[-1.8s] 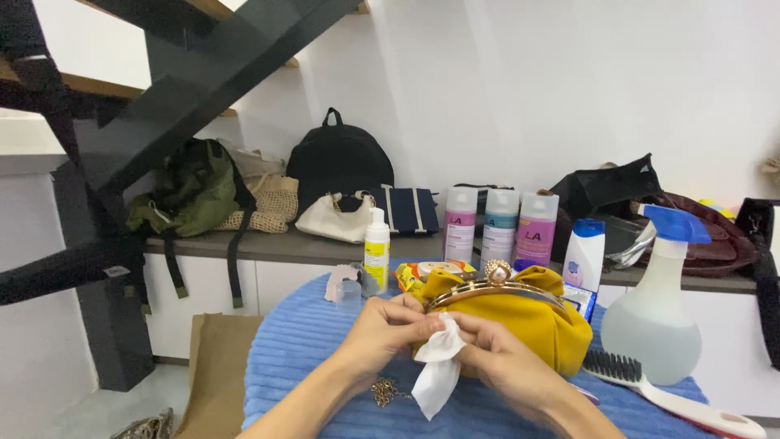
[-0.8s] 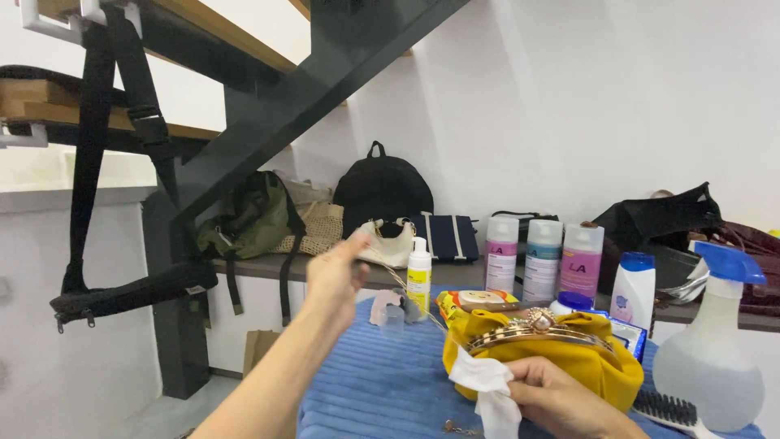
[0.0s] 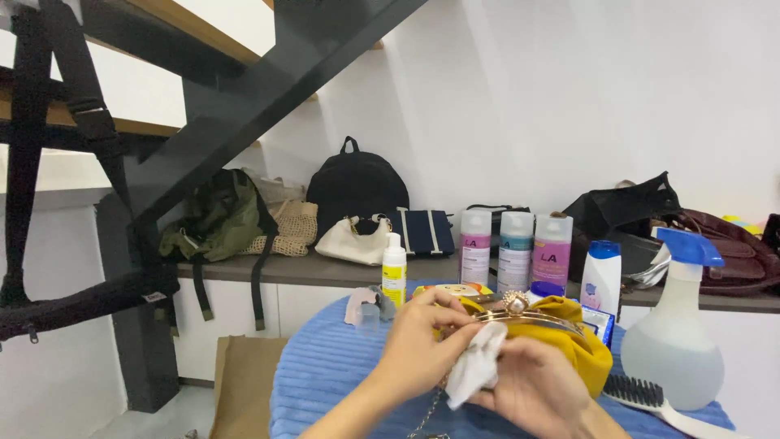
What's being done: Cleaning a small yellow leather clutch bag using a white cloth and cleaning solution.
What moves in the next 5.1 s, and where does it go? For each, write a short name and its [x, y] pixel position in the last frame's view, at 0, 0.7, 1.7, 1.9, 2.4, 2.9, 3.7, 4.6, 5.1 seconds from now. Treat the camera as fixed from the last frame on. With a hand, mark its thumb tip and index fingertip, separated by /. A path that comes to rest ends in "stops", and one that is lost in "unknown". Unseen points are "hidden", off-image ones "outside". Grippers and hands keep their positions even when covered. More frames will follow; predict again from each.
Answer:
white cloth wipe: [475, 362] [492, 365] [511, 346] [502, 356] [490, 358] [477, 364] [477, 350] [488, 373] [473, 385]
gold chain strap: [434, 405] [468, 411] [457, 398] [429, 384] [446, 330] [459, 382] [418, 367] [434, 382] [442, 418]
left hand: [479, 326]/[480, 328] [394, 279]/[402, 277] [473, 342]/[481, 347] [458, 338]/[462, 353] [427, 308]/[431, 318] [464, 323]/[467, 323] [456, 298]/[463, 303] [465, 340]/[460, 347] [475, 340]/[485, 323]
right hand: [492, 341]/[462, 333] [477, 348]/[470, 367] [498, 330]/[490, 352] [487, 338]/[489, 365] [485, 333]/[454, 346] [478, 334]/[435, 347] [480, 331]/[450, 314] [469, 352]/[463, 345] [465, 371]/[452, 348]

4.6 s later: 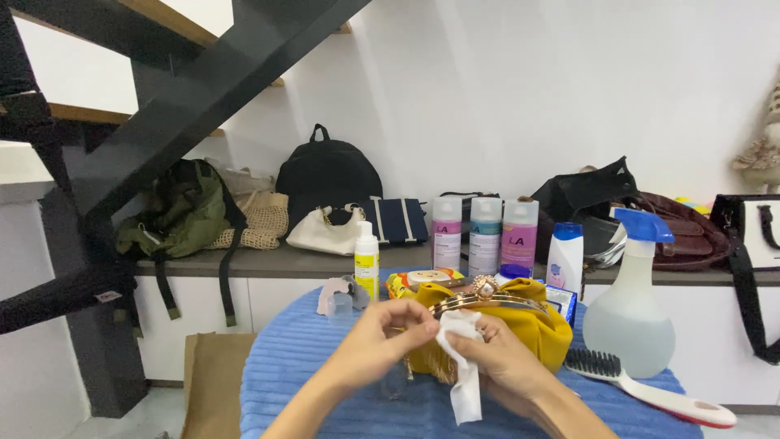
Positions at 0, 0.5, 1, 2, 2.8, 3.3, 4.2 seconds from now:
yellow leather clutch bag: [506, 320] [506, 320] [506, 320] [506, 320] [506, 320] [506, 320] [409, 332]
white cloth wipe: [462, 357] [447, 370] [447, 362] [460, 342] [463, 344] [463, 341] [523, 308]
gold chain strap: [408, 370] [416, 404] [426, 405] [351, 368] [380, 372] [345, 348] [309, 329]
left hand: [439, 326]/[434, 333] [448, 325]/[458, 309] [432, 362]/[431, 343] [321, 289]/[303, 260] [357, 367]/[375, 358] [335, 303]/[346, 288] [431, 377]/[433, 312]
right hand: [443, 337]/[437, 331] [439, 357]/[426, 334] [430, 340]/[422, 348] [456, 317]/[449, 318] [454, 322]/[451, 311] [458, 321]/[454, 311] [550, 314]/[566, 297]

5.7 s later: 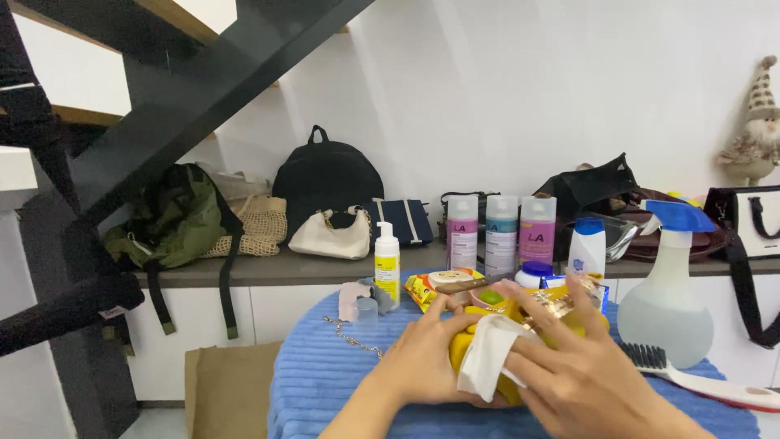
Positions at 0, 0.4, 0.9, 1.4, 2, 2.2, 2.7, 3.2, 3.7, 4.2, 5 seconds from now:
yellow leather clutch bag: [518, 332] [511, 355] [524, 333] [526, 334] [506, 360] [511, 345] [522, 339] [546, 349] [530, 353] [532, 352] [514, 375]
white cloth wipe: [490, 354] [556, 324] [483, 377] [467, 368] [513, 319] [542, 309] [617, 301] [589, 295] [577, 315] [605, 318] [544, 334]
left hand: [495, 404]/[493, 322] [490, 399]/[493, 326] [482, 374]/[487, 323] [474, 368]/[484, 324] [473, 388]/[483, 327] [474, 379]/[473, 320] [460, 376]/[459, 319] [550, 329]/[546, 277] [525, 328]/[532, 307] [519, 330]/[522, 304] [523, 338]/[534, 312]
right hand: [522, 367]/[524, 372] [587, 346]/[567, 316] [528, 374]/[506, 384] [493, 388]/[478, 389] [551, 372]/[510, 339] [570, 343]/[546, 308] [643, 310]/[625, 307] [597, 316]/[575, 316] [587, 342]/[575, 307] [606, 319]/[584, 303] [551, 316]/[514, 262]

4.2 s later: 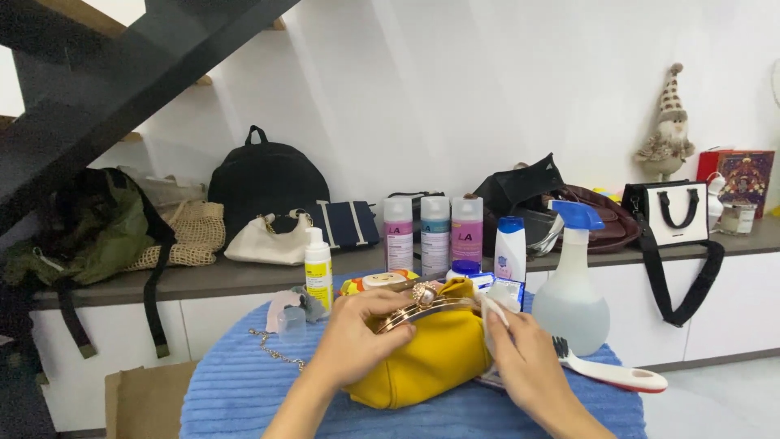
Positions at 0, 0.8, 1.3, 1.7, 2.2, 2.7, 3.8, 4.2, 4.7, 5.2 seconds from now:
yellow leather clutch bag: [424, 349] [402, 373] [409, 364] [408, 375] [410, 359] [445, 368] [424, 375] [418, 377] [411, 298] [411, 332]
white cloth wipe: [496, 311] [426, 332] [427, 296] [423, 319] [455, 333] [519, 292] [476, 344] [486, 344] [499, 347] [470, 305]
left hand: [409, 329]/[417, 303] [408, 337]/[423, 310] [402, 340]/[415, 323] [412, 338]/[420, 318] [385, 309]/[398, 299] [407, 336]/[412, 303] [387, 373]/[374, 344] [423, 301]/[393, 319] [353, 317]/[325, 286] [379, 380]/[318, 269]
right hand: [494, 312]/[482, 298] [431, 314]/[402, 264] [433, 280]/[444, 310] [405, 316]/[405, 301] [456, 319]/[436, 315] [523, 274]/[516, 272] [474, 324]/[464, 332] [479, 320]/[465, 321] [490, 323]/[474, 321] [477, 280]/[459, 289]

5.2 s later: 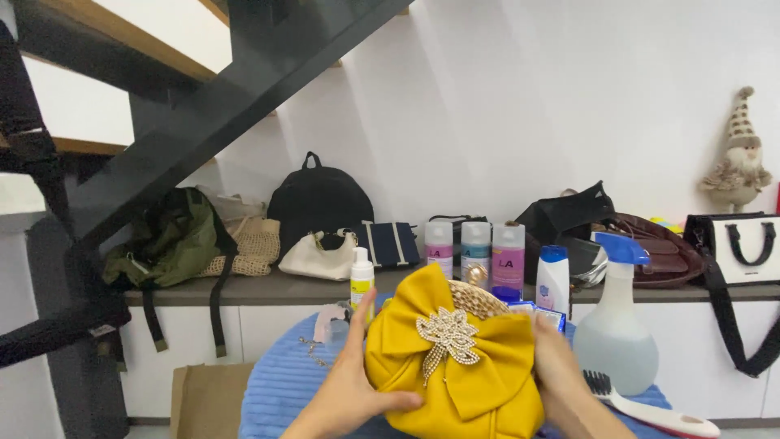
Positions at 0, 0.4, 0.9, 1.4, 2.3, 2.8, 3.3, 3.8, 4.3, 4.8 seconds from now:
yellow leather clutch bag: [453, 356] [450, 365] [444, 368] [429, 380] [434, 376] [430, 378] [437, 376] [431, 380] [437, 378] [436, 374]
white cloth wipe: [513, 334] [492, 302] [506, 315] [488, 353] [481, 362] [468, 364] [474, 383] [432, 355] [475, 361] [495, 339]
left hand: [422, 398]/[369, 289] [419, 316]/[391, 308] [437, 363]/[443, 319] [430, 363]/[432, 327] [433, 364]/[432, 326] [422, 370]/[429, 328] [427, 369]/[432, 327] [420, 368]/[428, 327] stops
right hand: [521, 310]/[502, 318] [496, 295]/[481, 300] [508, 306]/[508, 308] [460, 431]/[416, 370] outside/[461, 377] outside/[448, 375] [483, 430]/[464, 409] [437, 371]/[431, 362] [476, 363]/[499, 379] [500, 343]/[506, 360]

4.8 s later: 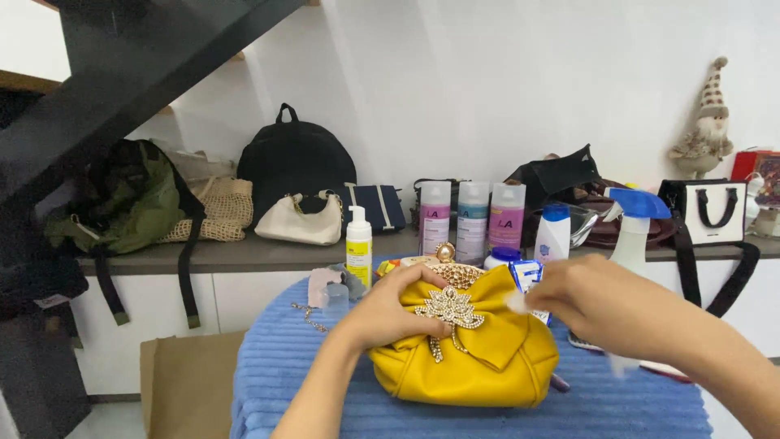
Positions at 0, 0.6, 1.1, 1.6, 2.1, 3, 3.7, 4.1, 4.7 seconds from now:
yellow leather clutch bag: [463, 339] [458, 341] [463, 343] [465, 343] [462, 347] [468, 351] [465, 354] [470, 353] [457, 349]
white cloth wipe: [522, 300] [487, 331] [504, 311] [511, 318] [479, 310] [504, 306] [465, 296] [539, 287] [461, 373]
left hand: [447, 331]/[444, 292] [448, 334]/[445, 293] [449, 334]/[446, 294] [450, 341]/[449, 298] [448, 341]/[448, 297] [451, 345]/[455, 305] [447, 344]/[451, 300] [456, 351]/[461, 287] [431, 293]/[433, 260]
right hand: [529, 304]/[532, 321] [491, 344]/[472, 337] [513, 319]/[497, 316] [503, 325]/[491, 326] [485, 314]/[471, 310] [499, 317]/[489, 316] [476, 301]/[470, 296] [552, 270]/[555, 277] [484, 378]/[490, 389]

